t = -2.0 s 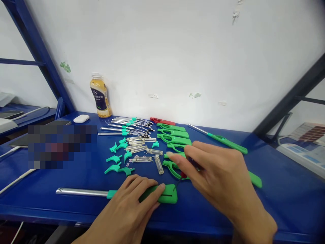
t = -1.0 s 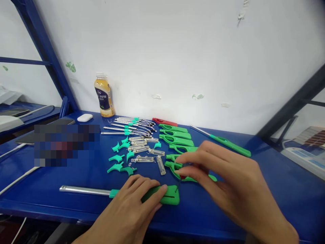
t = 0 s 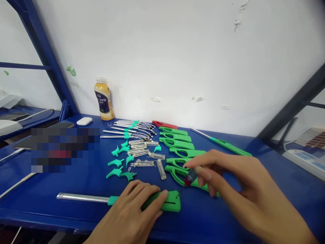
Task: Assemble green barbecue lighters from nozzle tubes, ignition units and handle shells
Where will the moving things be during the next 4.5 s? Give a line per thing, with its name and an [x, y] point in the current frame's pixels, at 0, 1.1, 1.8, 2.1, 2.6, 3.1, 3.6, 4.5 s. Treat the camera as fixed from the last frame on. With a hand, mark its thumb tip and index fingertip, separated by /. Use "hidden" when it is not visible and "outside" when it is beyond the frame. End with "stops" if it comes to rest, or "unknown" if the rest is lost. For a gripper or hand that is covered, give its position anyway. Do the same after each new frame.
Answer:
right hand: [192, 170]/[188, 173] [191, 171]/[181, 172] [178, 180]/[192, 175] [193, 171]/[182, 173] [193, 173]/[178, 171] [187, 169]/[188, 173] [182, 178]/[190, 179] [177, 185]/[186, 183]

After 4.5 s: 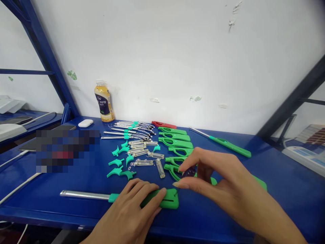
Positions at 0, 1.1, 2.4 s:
green barbecue lighter: [135, 198] [134, 199] [191, 158]
small dark-handled screwdriver: [187, 175] [187, 176] [254, 164]
left hand: [153, 201]/[167, 191] [153, 202]/[167, 191] [163, 177]/[179, 177]
right hand: [173, 181]/[182, 178] [172, 183]/[181, 182] [227, 160]/[217, 162]

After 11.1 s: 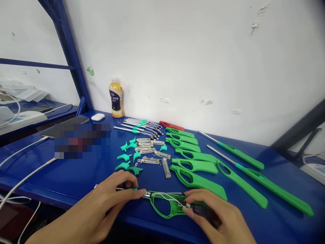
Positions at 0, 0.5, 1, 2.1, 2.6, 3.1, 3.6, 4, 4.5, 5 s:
small dark-handled screwdriver: [205, 213] [202, 216] [198, 219] [198, 218] [199, 218] [199, 219] [201, 218] [202, 219] [198, 220] [195, 218]
teal plastic trigger: [135, 170] [135, 170] [135, 170] [167, 203] [169, 204] [171, 205] [172, 209] [172, 209] [172, 206] [170, 203]
left hand: [122, 195]/[148, 190] [121, 194]/[148, 189] [121, 182]/[137, 175] [149, 193]/[165, 196] [154, 194]/[167, 199] [156, 195]/[170, 200] [155, 198]/[170, 204] [155, 198]/[171, 204] [153, 193]/[170, 198] [153, 190]/[167, 195]
right hand: [186, 207]/[186, 206] [187, 210]/[182, 209] [191, 211]/[180, 208] [189, 211]/[181, 207] [190, 211]/[182, 208] [190, 211]/[182, 212] [189, 211]/[186, 218] [191, 212]/[186, 218] [189, 212]/[183, 213] [191, 210]/[180, 208]

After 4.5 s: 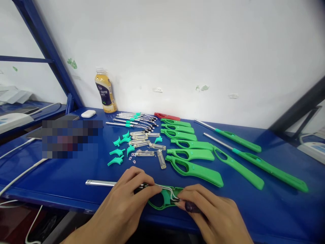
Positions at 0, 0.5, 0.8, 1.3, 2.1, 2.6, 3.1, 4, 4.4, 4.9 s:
small dark-handled screwdriver: [193, 207] [190, 206] [186, 204] [184, 205] [186, 207] [187, 212] [188, 211] [192, 214] stops
open green handle shell: [178, 198] [177, 196] [175, 195] [174, 194] [174, 194] [174, 195] [174, 194] [172, 195] stops
metal nozzle tube with teal collar and wires: [127, 185] [127, 184] [125, 185] [123, 189] stops
left hand: [146, 186]/[164, 189] [146, 183]/[161, 186] [145, 183]/[161, 185] [146, 188]/[164, 187] [155, 195]/[165, 192] [155, 194]/[166, 189] [154, 197]/[164, 194] [135, 186]/[147, 185] [134, 186]/[144, 193] [137, 185]/[143, 195]
right hand: [185, 201]/[178, 203] [186, 199]/[176, 197] [184, 198]/[174, 196] stops

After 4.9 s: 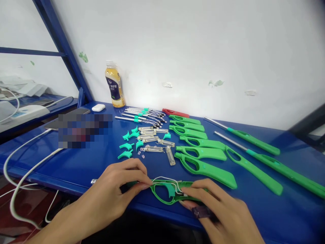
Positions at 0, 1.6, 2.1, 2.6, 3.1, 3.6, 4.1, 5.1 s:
small dark-handled screwdriver: [204, 213] [207, 213] [219, 221] [219, 213] [182, 143] [172, 144] [209, 160] [205, 160]
clear plastic gas tank: [154, 148] [154, 148] [154, 148] [154, 148] [152, 149] [160, 142] [168, 141] [171, 142]
small metal clip: hidden [142, 149] [142, 149] [142, 149] [145, 150] [141, 138] [155, 136] [159, 142]
left hand: [147, 178]/[153, 188] [125, 153]/[128, 150] [126, 152]/[130, 149] [136, 153]/[140, 154] [140, 154]/[141, 157] [138, 138]/[139, 143] [155, 129]/[155, 138] [155, 133]/[157, 143]
right hand: [196, 198]/[181, 192] [196, 200]/[184, 193] [207, 193]/[200, 184] [209, 186]/[184, 171] [157, 152]/[158, 145] [170, 145]/[166, 140] [184, 145]/[176, 145] [184, 142]/[169, 142]

